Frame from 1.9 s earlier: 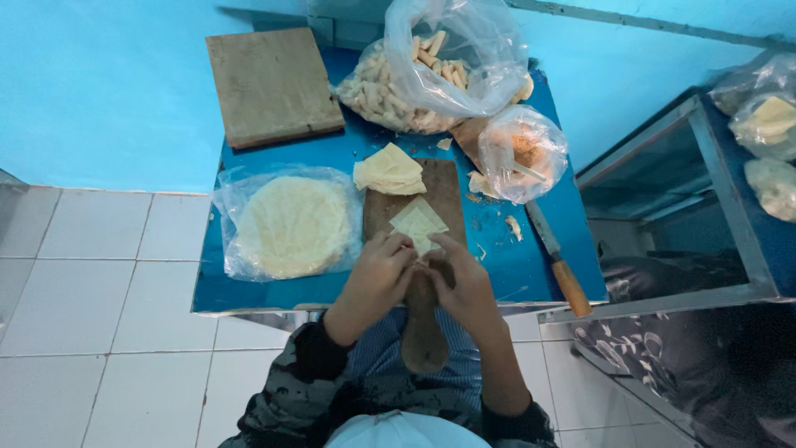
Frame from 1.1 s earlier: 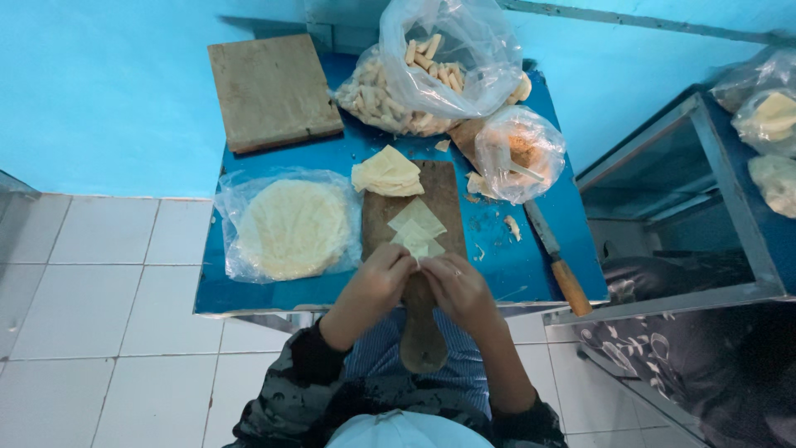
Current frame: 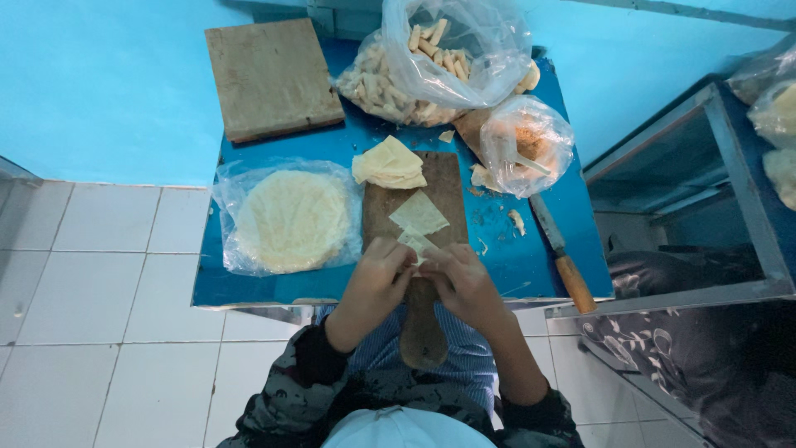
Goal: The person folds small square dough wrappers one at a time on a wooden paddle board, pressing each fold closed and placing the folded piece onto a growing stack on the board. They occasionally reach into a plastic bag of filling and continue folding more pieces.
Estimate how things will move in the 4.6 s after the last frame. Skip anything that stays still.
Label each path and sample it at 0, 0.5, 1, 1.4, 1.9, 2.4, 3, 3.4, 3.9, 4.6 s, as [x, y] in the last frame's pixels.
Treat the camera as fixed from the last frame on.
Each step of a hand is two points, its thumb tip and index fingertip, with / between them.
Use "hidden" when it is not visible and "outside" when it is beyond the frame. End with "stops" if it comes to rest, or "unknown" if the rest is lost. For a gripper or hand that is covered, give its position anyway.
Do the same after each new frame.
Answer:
small dough wrapper: [415, 253] [413, 253] [413, 251] [411, 252] [410, 246] [408, 243] [414, 233] [479, 197] hidden hidden
white plastic spoon: [530, 163] [530, 163] [530, 163] [530, 163] [530, 163] [530, 163] [530, 163] [530, 163] [529, 152] [529, 142]
left hand: [412, 269]/[411, 259] [410, 273]/[409, 268] [406, 265]/[405, 260] [406, 269]/[407, 257] [404, 262]/[407, 251] [403, 251]/[402, 239] [415, 250]/[399, 211] [394, 253]/[374, 217] [379, 248]/[364, 219] [390, 259]/[380, 236]
right hand: [430, 275]/[427, 249] [430, 273]/[428, 245] [430, 266]/[419, 246] [427, 265]/[417, 244] [420, 257]/[416, 237] [418, 256]/[416, 244] [426, 243]/[448, 210] [473, 209]/[511, 184] [540, 132]/[565, 102] [516, 153]/[536, 135]

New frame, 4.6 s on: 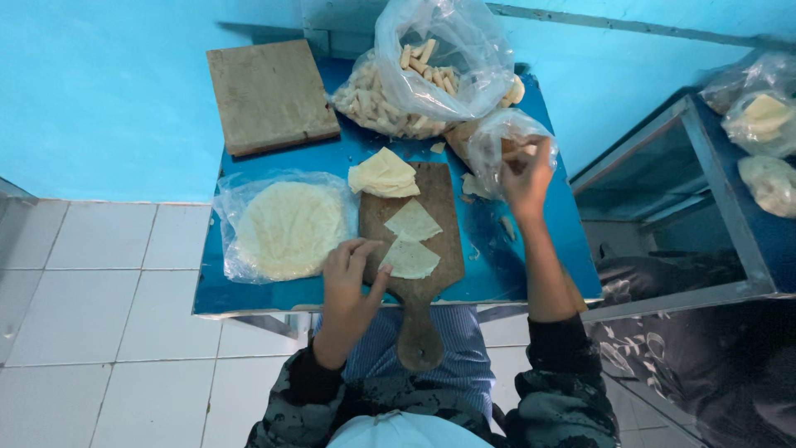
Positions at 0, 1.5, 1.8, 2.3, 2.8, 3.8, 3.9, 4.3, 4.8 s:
small dough wrapper: [409, 259] [412, 257] [413, 259] [414, 257] [411, 259] [394, 251] [394, 251] [396, 252] [401, 250]
white plastic spoon: [517, 153] [420, 273] [484, 219] [514, 171] stops
left hand: [387, 267]/[376, 245] [387, 265]/[376, 239] [395, 268]/[380, 238] [399, 266]/[397, 247] [406, 274]/[406, 245] [406, 276]/[408, 262] [407, 277]/[408, 268] [411, 290]/[407, 270] [409, 282]/[405, 271]
right hand: [506, 163]/[524, 146] [455, 303]/[466, 307] [514, 248]/[549, 247] [514, 198]/[544, 176] [435, 265]/[446, 238] [420, 278]/[432, 246] [420, 282]/[435, 247] [423, 281]/[425, 253] [421, 281]/[422, 263]

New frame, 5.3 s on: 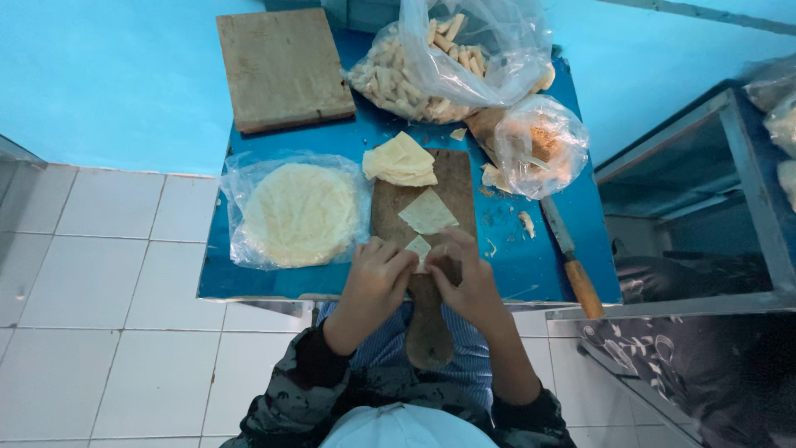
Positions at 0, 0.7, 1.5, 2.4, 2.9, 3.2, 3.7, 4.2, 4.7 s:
small dough wrapper: [419, 253] [419, 251] [418, 246] [424, 241] [477, 202] hidden hidden hidden hidden
white plastic spoon: [536, 162] [536, 162] [536, 162] [536, 162] [536, 162] [534, 158] [532, 154] [532, 149] [532, 144]
left hand: [410, 269]/[413, 262] [409, 264]/[411, 260] [410, 254]/[412, 240] [421, 256]/[405, 216] [407, 248]/[393, 216] [416, 243]/[405, 213] [420, 251]/[411, 222] [419, 253]/[409, 221] [412, 237]/[397, 209]
right hand: [431, 267]/[441, 240] [430, 263]/[437, 221] [429, 255]/[427, 235] [432, 254]/[447, 205] [479, 211]/[516, 174] [536, 65]/[568, 25] [540, 157]/[547, 137] [515, 144]/[528, 133] [542, 139]/[573, 137]

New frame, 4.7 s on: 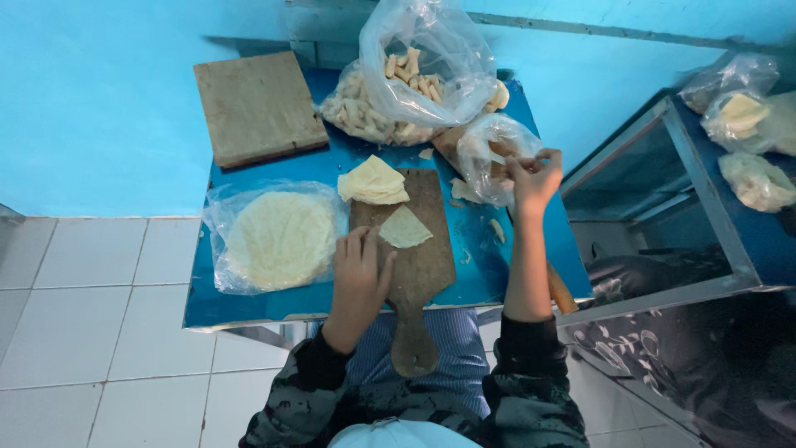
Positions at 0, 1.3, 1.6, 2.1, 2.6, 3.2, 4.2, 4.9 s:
small dough wrapper: [404, 229] [403, 232] [393, 240] [394, 243] stops
white plastic spoon: [500, 159] [508, 172] [507, 179] [512, 177] [515, 189] [406, 256] [508, 179] [508, 179]
left hand: [393, 255]/[376, 229] [396, 235]/[384, 214] [378, 249]/[364, 215] [373, 245]/[367, 219] [373, 249]/[360, 220] [372, 253]/[358, 224] [379, 257]/[374, 240] [390, 260]/[384, 231]
right hand: [509, 154]/[536, 150] [526, 172]/[548, 171] [521, 178]/[548, 175] [533, 182]/[558, 180] [543, 204]/[572, 206] [443, 266]/[455, 261] [548, 209]/[582, 206] [414, 257]/[419, 219]

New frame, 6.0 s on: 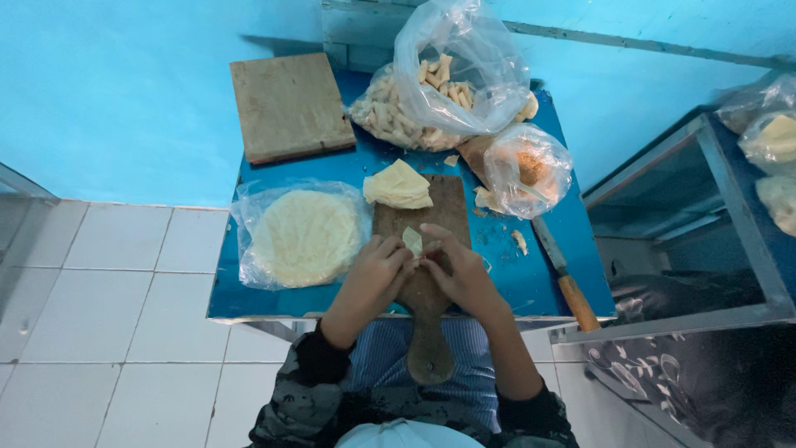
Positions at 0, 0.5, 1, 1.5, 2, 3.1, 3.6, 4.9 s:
small dough wrapper: [413, 243] [412, 246] [413, 245] [409, 240] [408, 238] [424, 206] hidden hidden
small dough wrapper: hidden hidden hidden hidden hidden hidden [398, 175] [438, 224]
left hand: [411, 270]/[408, 261] [399, 263]/[406, 257] [406, 265]/[407, 259] [400, 252]/[403, 244] [399, 250]/[400, 242] [360, 222]/[359, 203] [396, 170]/[401, 155] [421, 225]/[425, 215]
right hand: [424, 265]/[426, 226] [424, 263]/[425, 228] [420, 266]/[415, 231] [423, 256]/[410, 225] [419, 250]/[408, 224] [436, 220]/[431, 198] [460, 141]/[474, 106] [449, 226]/[451, 194]

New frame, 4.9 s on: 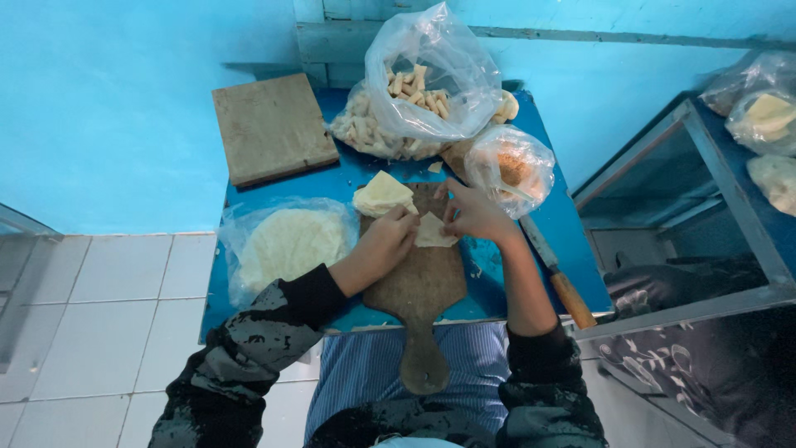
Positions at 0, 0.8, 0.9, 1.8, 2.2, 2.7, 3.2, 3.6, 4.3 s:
small dough wrapper: [432, 231] [417, 229] [417, 229] [432, 230] [431, 221] [430, 220] [415, 228] stops
small dough wrapper: hidden hidden hidden hidden [393, 190] [394, 188] [395, 188] [394, 186] [349, 159]
left hand: [414, 234]/[418, 223] [392, 209]/[388, 202] [392, 208]/[388, 201] [410, 223]/[410, 198] [393, 205]/[391, 193] [390, 212]/[391, 198] [390, 206]/[389, 202] [394, 199]/[390, 196] [333, 138]/[338, 140]
right hand: [442, 232]/[441, 200] [423, 238]/[421, 208] [424, 231]/[420, 203] [433, 222]/[428, 186] [439, 208]/[441, 181] [431, 218]/[435, 189] [418, 240]/[419, 216] [419, 211]/[414, 194] [411, 217]/[407, 191]

